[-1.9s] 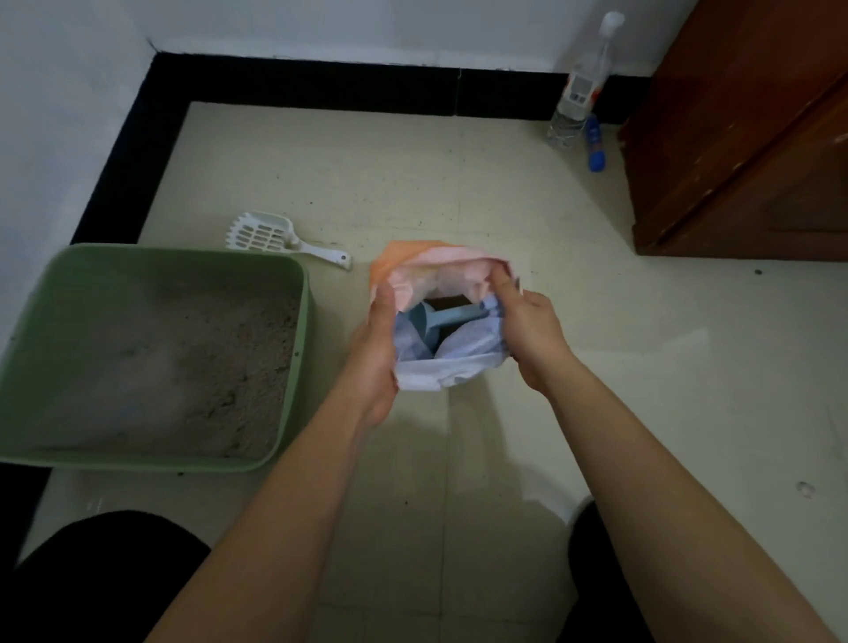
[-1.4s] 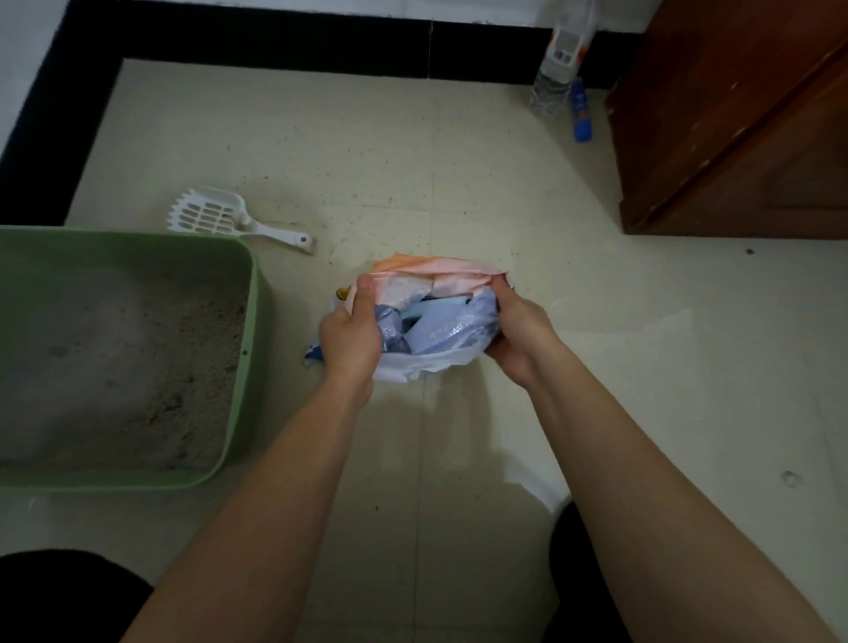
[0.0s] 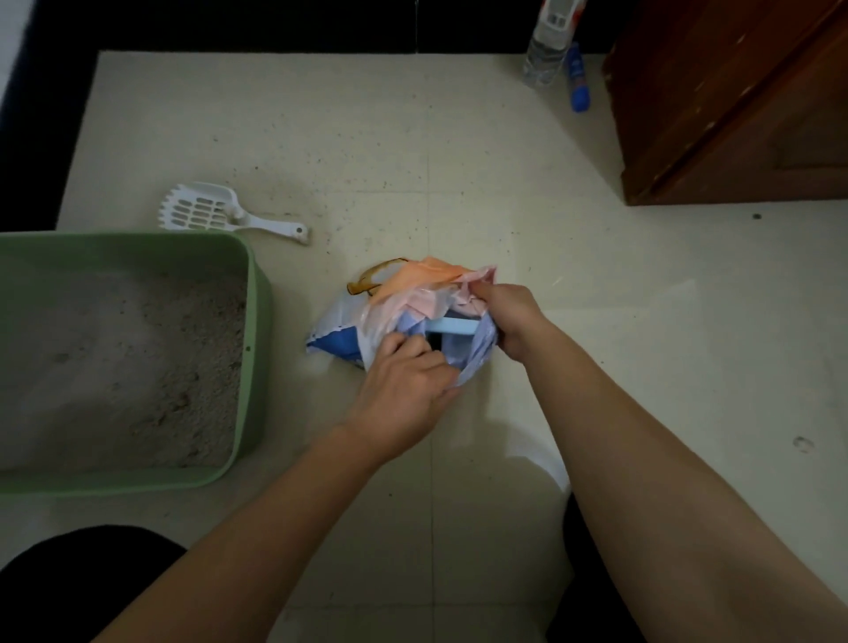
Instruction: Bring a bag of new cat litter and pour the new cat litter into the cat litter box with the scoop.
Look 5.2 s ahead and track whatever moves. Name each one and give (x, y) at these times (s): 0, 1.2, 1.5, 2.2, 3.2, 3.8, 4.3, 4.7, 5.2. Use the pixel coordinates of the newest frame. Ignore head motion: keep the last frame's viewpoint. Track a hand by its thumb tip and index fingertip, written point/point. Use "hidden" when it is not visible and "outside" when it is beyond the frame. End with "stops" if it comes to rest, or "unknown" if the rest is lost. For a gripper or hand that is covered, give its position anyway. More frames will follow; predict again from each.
orange, white and blue cat litter bag: (404, 316) (394, 306) (394, 320) (393, 329) (417, 321) (424, 345) (428, 338) (428, 344) (415, 346)
light blue plastic scoop: (444, 329) (410, 301) (378, 316) (397, 337) (454, 327) (462, 342) (466, 340) (469, 339) (434, 357)
left hand: (459, 385)/(443, 386) (336, 289)/(313, 264) (350, 286)/(335, 285) (351, 279)/(349, 310) (367, 296)/(356, 309) (384, 327)/(376, 346) (371, 323)/(360, 339) (384, 337)/(369, 356) (345, 318)/(337, 354)
right hand: (466, 287)/(467, 300) (423, 303)/(405, 274) (408, 306)/(371, 276) (419, 352)/(461, 331) (468, 307)/(504, 302) (492, 346)/(507, 339) (501, 341)/(520, 353) (513, 329)/(532, 352) (469, 353)/(485, 364)

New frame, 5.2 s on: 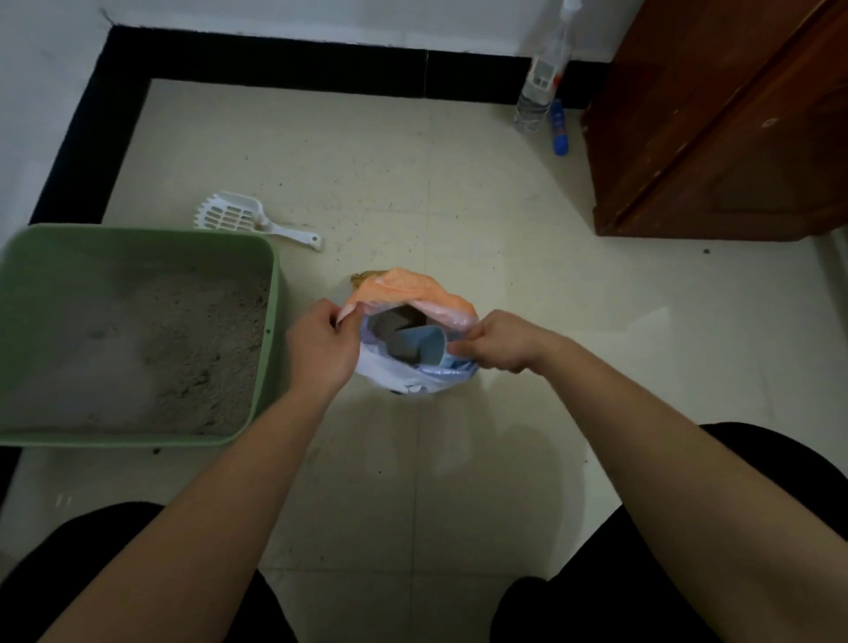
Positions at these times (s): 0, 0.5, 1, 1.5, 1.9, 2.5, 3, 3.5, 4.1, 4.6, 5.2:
orange, white and blue cat litter bag: (409, 331) (404, 322) (412, 330) (384, 319) (365, 299) (354, 322) (360, 308) (353, 307) (340, 305) (323, 339) (316, 355)
light blue plastic scoop: (424, 346) (426, 329) (430, 336) (399, 323) (374, 308) (359, 328) (374, 309) (388, 310) (378, 311) (234, 219) (212, 269)
left hand: (354, 305)/(346, 333) (340, 294)/(330, 322) (367, 299)/(357, 322) (348, 295)/(348, 320) (310, 281)/(308, 307) (311, 296)/(306, 311) (308, 262)/(306, 273) (300, 274)/(283, 270) (278, 270)/(285, 271) (255, 335)/(262, 337) (251, 347)/(265, 353)
right hand: (453, 343)/(466, 354) (454, 324)/(461, 337) (462, 349)/(477, 382) (420, 320)/(433, 341) (402, 306)/(407, 308) (374, 330)/(383, 350) (415, 314)/(431, 363) (441, 316)/(458, 358) (436, 321)/(453, 370) (283, 214)/(313, 267) (238, 277)/(264, 263)

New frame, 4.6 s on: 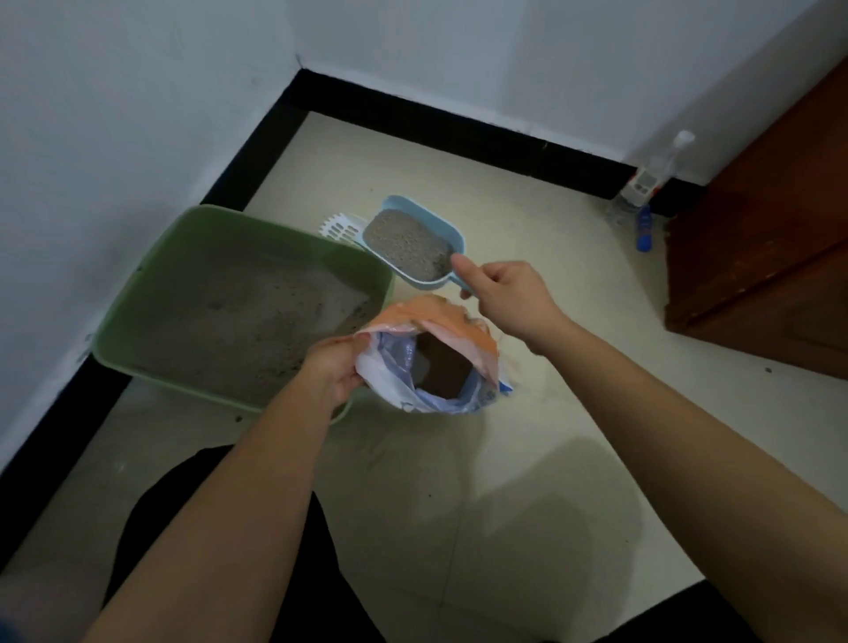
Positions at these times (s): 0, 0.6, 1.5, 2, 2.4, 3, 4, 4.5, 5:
orange, white and blue cat litter bag: (429, 358) (421, 370) (493, 373) (431, 428) (435, 428) (453, 433) (425, 449) (405, 461) (408, 437)
light blue plastic scoop: (416, 245) (367, 278) (532, 321) (444, 413) (452, 397) (449, 400) (433, 430) (415, 439) (410, 412)
left hand: (373, 340)/(379, 343) (369, 349)/(377, 357) (436, 352)/(458, 349) (353, 405)/(362, 424) (355, 412)/(353, 431) (380, 416)/(379, 426) (401, 434)/(391, 444) (382, 462)/(367, 455) (366, 415)/(344, 398)
right hand: (457, 252)/(460, 297) (389, 290)/(404, 282) (592, 338)/(599, 344) (453, 413)/(475, 402) (469, 393)/(472, 381) (469, 394)/(489, 394) (445, 425)/(469, 441) (424, 432)/(442, 430) (434, 415)/(457, 427)

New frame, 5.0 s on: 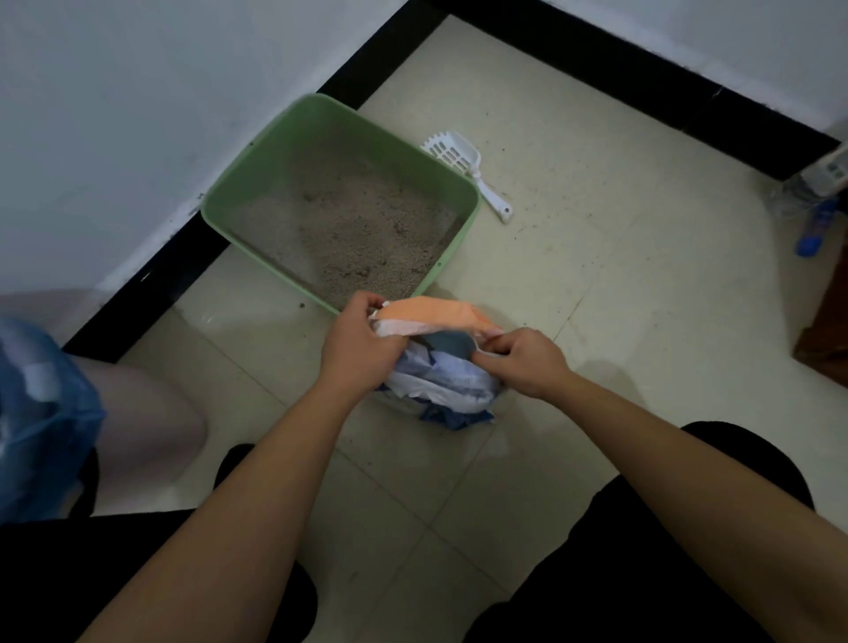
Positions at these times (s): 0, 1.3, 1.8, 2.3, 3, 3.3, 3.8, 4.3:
orange, white and blue cat litter bag: (437, 363) (435, 363) (426, 346) (414, 350) (429, 367) (431, 375) (432, 376) (446, 358)
light blue plastic scoop: (450, 345) (465, 349) (482, 233) (401, 213) (470, 315) (472, 367) (461, 356) (474, 346)
left hand: (404, 329)/(388, 306) (384, 309)/(360, 293) (361, 300)/(354, 296) (354, 316)/(350, 308) (353, 319)/(354, 323) (380, 355)/(374, 365) (350, 339)/(349, 338) (328, 279)/(353, 318)
right hand: (473, 355)/(493, 375) (518, 352)/(523, 370) (540, 240)/(568, 302) (442, 233)/(435, 216) (557, 342)/(556, 318) (506, 405)/(501, 382) (480, 369)/(485, 346) (490, 358)/(505, 355)

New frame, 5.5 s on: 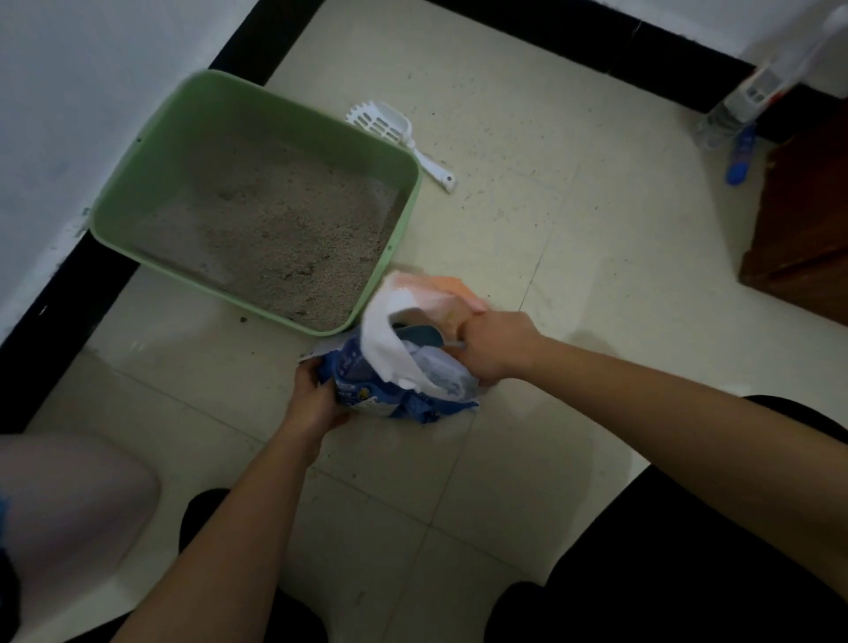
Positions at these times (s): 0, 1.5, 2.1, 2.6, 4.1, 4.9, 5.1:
orange, white and blue cat litter bag: (404, 355) (442, 368) (439, 364) (397, 350) (437, 365) (475, 386) (429, 358)
light blue plastic scoop: (421, 338) (424, 342) (442, 335) (474, 255) (482, 404) (450, 351) (441, 337)
left hand: (344, 367)/(327, 355) (418, 369)/(378, 336) (382, 353)/(362, 338) (277, 290)/(306, 314) (344, 334)/(348, 366) (387, 361)/(394, 396) (276, 314)/(314, 343)
right hand: (439, 345)/(465, 346) (449, 345)/(488, 371) (495, 334)/(501, 353) (547, 257)/(558, 295) (567, 417)/(565, 405) (473, 353)/(488, 347) (475, 336)/(489, 352)

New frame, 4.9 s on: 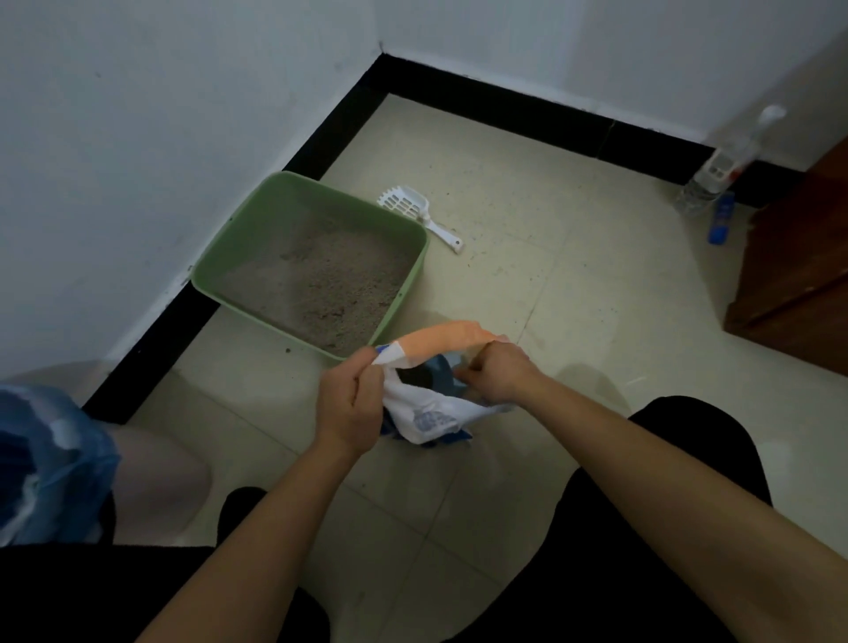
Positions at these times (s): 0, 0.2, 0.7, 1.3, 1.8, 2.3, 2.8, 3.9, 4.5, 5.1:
orange, white and blue cat litter bag: (435, 384) (422, 379) (421, 384) (414, 390) (406, 386) (416, 375) (406, 379) (382, 386) (388, 388) (374, 379)
light blue plastic scoop: (440, 374) (432, 362) (424, 372) (414, 386) (405, 378) (447, 369) (471, 281) (362, 270) (404, 338) (387, 359)
left hand: (372, 362)/(376, 388) (307, 335)/(333, 360) (345, 377)/(348, 383) (334, 373)/(347, 378) (327, 302)/(363, 329) (367, 317)/(364, 316) (345, 322)/(345, 328) (305, 340)/(307, 345) (305, 327)/(312, 339) (318, 307)/(327, 332)
right hand: (457, 375)/(472, 373) (460, 362)/(471, 376) (437, 364)/(445, 364) (428, 365)/(436, 380) (427, 360)/(449, 391) (511, 360)/(522, 390) (549, 278)/(561, 318) (408, 297)/(401, 279) (470, 325)/(467, 324) (385, 366)/(429, 296)

